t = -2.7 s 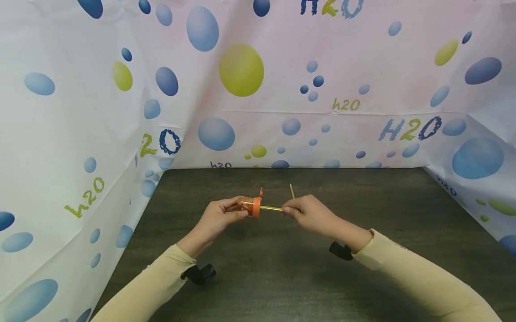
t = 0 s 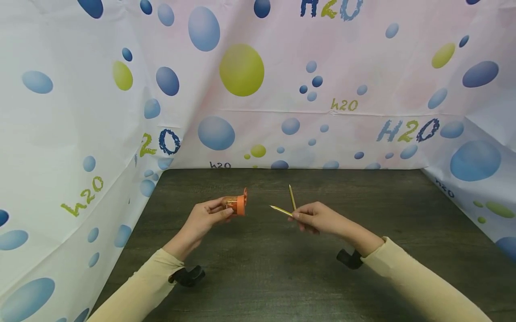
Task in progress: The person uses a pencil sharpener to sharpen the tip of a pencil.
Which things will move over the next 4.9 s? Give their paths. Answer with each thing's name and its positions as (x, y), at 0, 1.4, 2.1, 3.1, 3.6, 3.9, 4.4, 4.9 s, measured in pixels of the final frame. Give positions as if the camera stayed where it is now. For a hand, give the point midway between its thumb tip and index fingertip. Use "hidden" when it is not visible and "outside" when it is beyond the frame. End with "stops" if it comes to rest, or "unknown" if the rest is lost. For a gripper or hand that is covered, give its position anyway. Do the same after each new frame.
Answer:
yellow pencil with white eraser: (293, 216) (293, 223) (284, 214) (275, 199) (273, 194) (271, 193) (267, 195) (264, 198)
right hand: (291, 220) (288, 219) (281, 210) (273, 196) (271, 192) (269, 191) (267, 192) (264, 195)

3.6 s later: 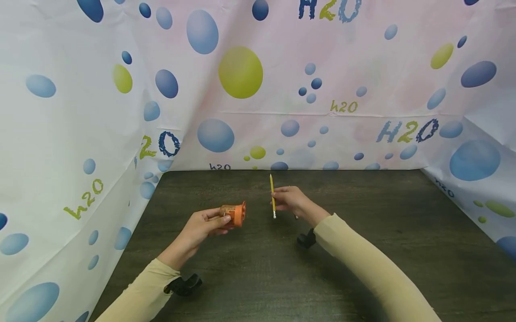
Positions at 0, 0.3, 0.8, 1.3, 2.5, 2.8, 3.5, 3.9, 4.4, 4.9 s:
orange pencil sharpener: (234, 215) (235, 215) (235, 216) (235, 217) (234, 216) (233, 216) (230, 212) (229, 208) (227, 203) (225, 198)
yellow pencil with white eraser: (272, 196) (270, 195) (267, 196) (264, 199) (264, 203) stops
left hand: (229, 215) (231, 214) (230, 216) (230, 216) (230, 216) (228, 215) (226, 214) (225, 212) (223, 207) (222, 203)
right hand: (271, 193) (269, 192) (266, 193) (263, 196) (263, 200) (262, 201) (263, 201) (263, 200) (262, 207) (259, 222)

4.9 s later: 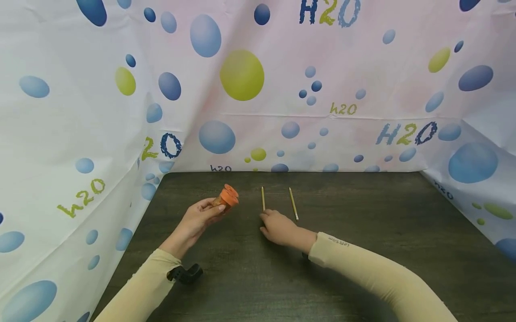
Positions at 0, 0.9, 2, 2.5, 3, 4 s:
orange pencil sharpener: (227, 199) (222, 186) (227, 190) (227, 192) stops
left hand: (223, 203) (222, 189) (227, 193) (225, 195) (225, 197) (221, 201)

